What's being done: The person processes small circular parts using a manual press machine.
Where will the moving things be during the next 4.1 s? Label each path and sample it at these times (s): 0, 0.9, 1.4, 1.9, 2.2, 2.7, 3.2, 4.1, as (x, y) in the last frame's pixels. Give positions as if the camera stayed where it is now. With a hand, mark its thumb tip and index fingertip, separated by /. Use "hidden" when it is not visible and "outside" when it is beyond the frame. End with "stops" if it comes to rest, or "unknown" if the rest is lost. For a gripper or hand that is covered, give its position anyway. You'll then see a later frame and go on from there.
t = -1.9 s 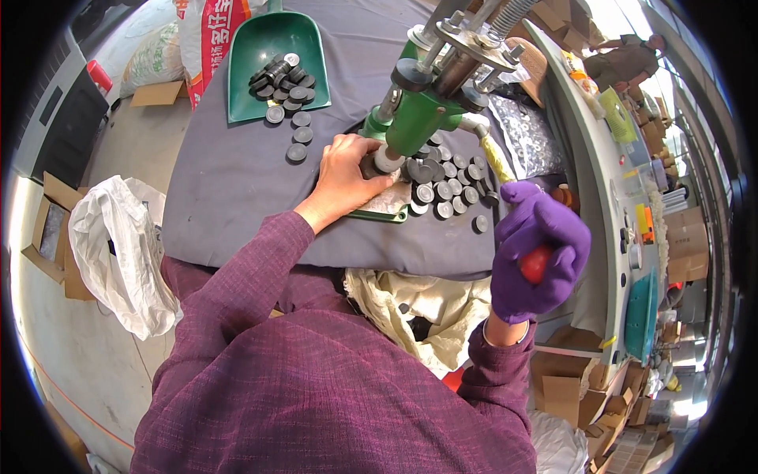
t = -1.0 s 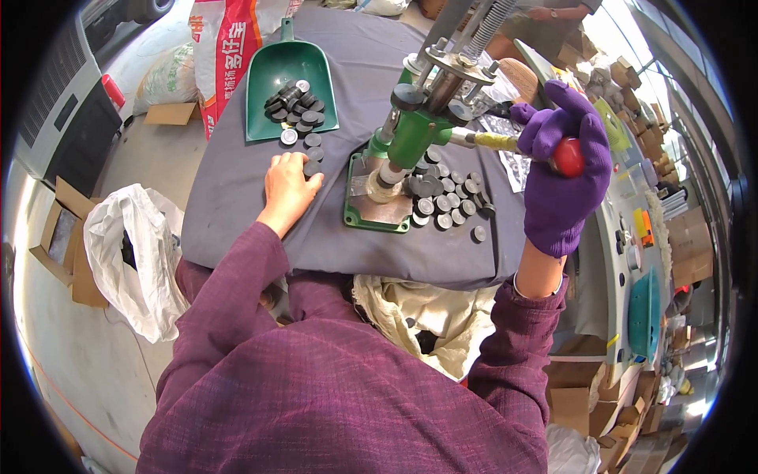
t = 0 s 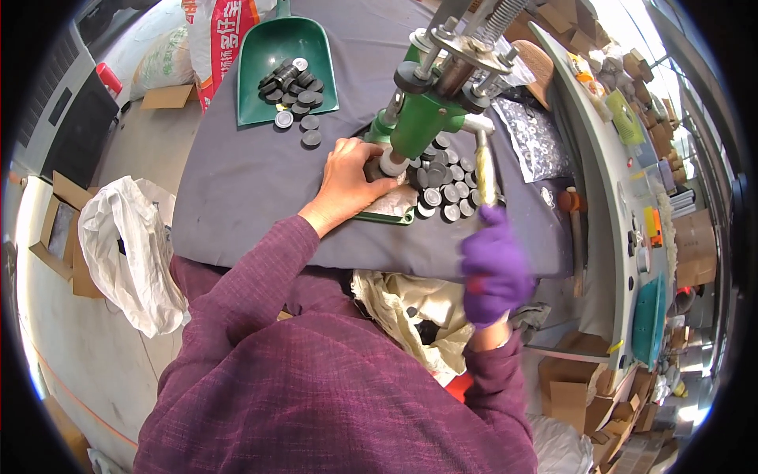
press lever with red ball knob: (486, 184) (528, 146) (526, 150) (481, 183) (499, 174) (524, 144) (520, 155) (500, 166)
small dark round disc: (311, 139) (322, 146) (379, 169) hidden hidden hidden hidden hidden
small silver-faced disc: (284, 120) (284, 120) (284, 120) (284, 120) (307, 135) (350, 164) (378, 169) hidden
left hand: (392, 184)/(382, 155) (330, 158)/(325, 133) (387, 181)/(375, 127) (352, 165)/(358, 125) (293, 134)/(293, 113) (349, 174)/(351, 135) (387, 180)/(374, 124) (329, 146)/(328, 136)
right hand: (525, 279)/(497, 236) (627, 148)/(578, 89) (627, 175)/(580, 110) (489, 276)/(469, 250) (547, 252)/(517, 215) (624, 151)/(575, 96) (621, 189)/(574, 128) (565, 221)/(539, 182)

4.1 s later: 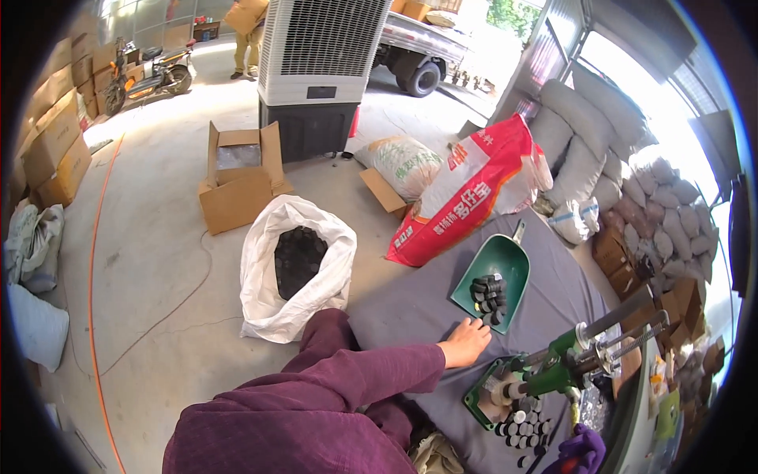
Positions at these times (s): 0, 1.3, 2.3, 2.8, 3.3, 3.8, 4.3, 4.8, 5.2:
press lever with red ball knob: (576, 415) (592, 409) (571, 419) (587, 409) (589, 410) (577, 415) (568, 418) (573, 418) (574, 415)
small dark round disc: hidden (484, 332) (484, 332) (484, 332) (499, 370) (510, 383) hidden hidden hidden
left hand: (477, 346)/(482, 339) (486, 383)/(511, 356) (473, 333)/(481, 326) (453, 325)/(459, 312) (482, 372)/(503, 348) (499, 391)/(515, 357) (500, 354)/(507, 346) (510, 362)/(507, 348) (496, 345)/(500, 340)
right hand: (590, 452)/(588, 430) (620, 441)/(613, 413) (555, 464)/(547, 449) (615, 439)/(607, 413) (615, 443)/(608, 415) (568, 467)/(557, 445) (543, 465)/(538, 449) (553, 464)/(547, 447) (553, 465)/(548, 449)

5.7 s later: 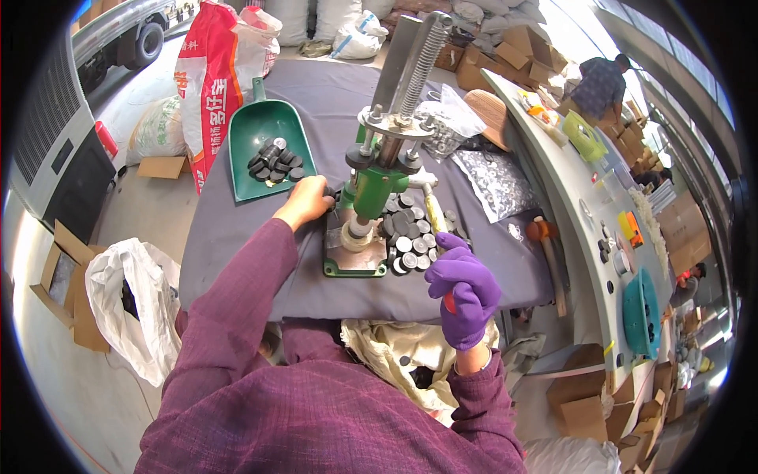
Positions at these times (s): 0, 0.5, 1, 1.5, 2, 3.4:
press lever with red ball knob: (436, 217) (439, 220) (460, 198) (468, 141) stops
left hand: (329, 202)/(323, 188) (366, 203)/(368, 194) (331, 213)/(334, 198) (309, 227)/(310, 213) (322, 226)/(325, 215) (315, 227)/(319, 221)
right hand: (463, 286)/(439, 269) (454, 282)/(435, 264) (515, 246)/(477, 191) (450, 168)/(450, 138) (403, 210)/(405, 200) (356, 201)/(356, 199)

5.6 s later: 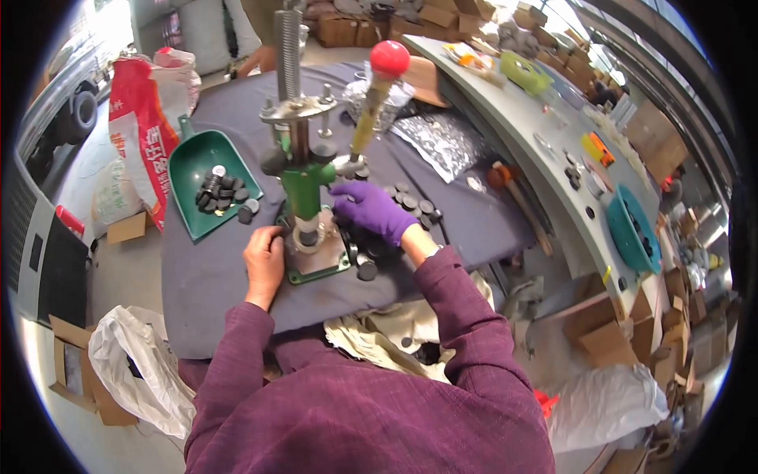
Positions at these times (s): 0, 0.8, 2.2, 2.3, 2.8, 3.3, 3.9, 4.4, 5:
bunch of black and silver discs: (391, 225) (391, 229) (429, 295) (435, 309) (410, 337) stops
bunch of black and silver discs: hidden hidden (367, 199) (367, 199) (367, 199) (356, 203) (388, 231) (395, 260) (423, 347)
left hand: (279, 238)/(281, 230) (396, 278)/(391, 236) (421, 301)/(430, 270) (430, 312)/(443, 285) (398, 292)/(403, 267) (373, 283)/(367, 251) (387, 284)/(370, 240) (399, 283)/(386, 238) (435, 319)/(441, 292)
right hand: (345, 199)/(343, 188) (396, 198)/(400, 187) (431, 260)/(428, 252) (445, 273)/(442, 266) (421, 229)/(420, 215) (316, 195)/(324, 187) (386, 189)/(384, 179) (395, 243)/(388, 232) (444, 284)/(442, 274)

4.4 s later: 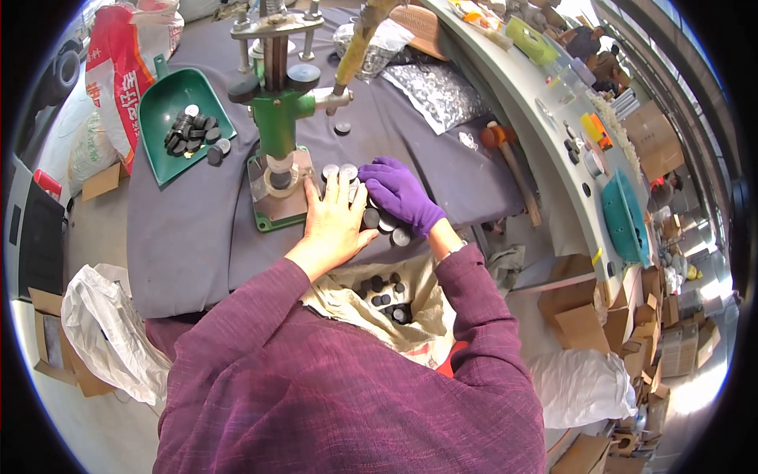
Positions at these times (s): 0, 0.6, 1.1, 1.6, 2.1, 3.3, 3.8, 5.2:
bunch of black and silver discs: (370, 207) (395, 306) hidden hidden hidden hidden hidden hidden
small bunch of silver-faced discs: hidden (349, 190) (339, 198) (377, 289) hidden hidden hidden hidden
pile of black discs: (191, 132) (191, 132) (191, 132) (191, 132) (191, 132) (195, 128) (204, 145) (196, 182)
left hand: (373, 233)/(360, 183) (410, 276)/(418, 246) (331, 246)/(332, 235) (324, 242)/(325, 232) (327, 246)/(328, 236) (191, 139)/(183, 122) (219, 124)/(205, 116) (232, 144)/(228, 130)
right hand: (370, 189)/(364, 176) (422, 238)/(420, 226) (330, 211)/(331, 185) (388, 272)/(388, 255) (339, 131)/(340, 119) (334, 191)/(336, 172) (333, 202)/(336, 186) (332, 194)/(334, 178)

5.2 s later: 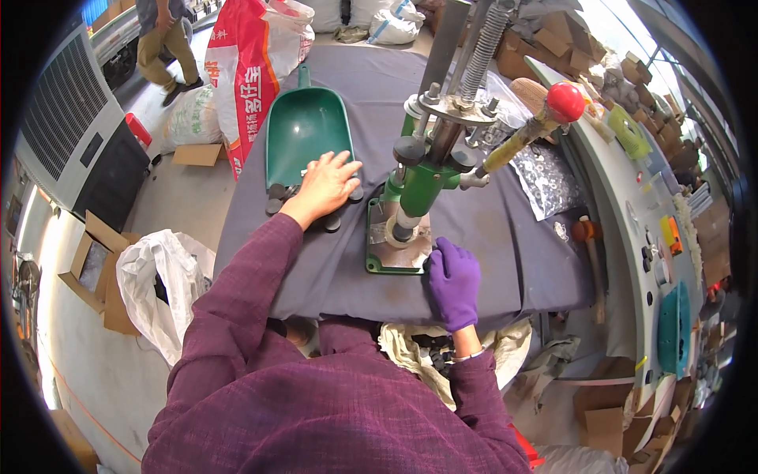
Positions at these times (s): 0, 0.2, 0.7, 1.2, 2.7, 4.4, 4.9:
green plastic scoop: (308, 136) (308, 136) (304, 133) (312, 125) stops
small dark round disc: hidden hidden hidden hidden hidden (313, 214) (379, 231)
left hand: (354, 179)/(351, 163) (348, 201)/(344, 193) (261, 152)/(251, 148) (271, 140)/(263, 134) (282, 213)/(272, 201) (323, 224)/(311, 208) (384, 245)/(375, 223)
right hand: (437, 255)/(442, 241) (435, 256)/(440, 242) (432, 254)/(437, 242) (433, 255)/(438, 244) (445, 252)/(446, 240) (626, 121)/(593, 77) (565, 56)/(530, 38)

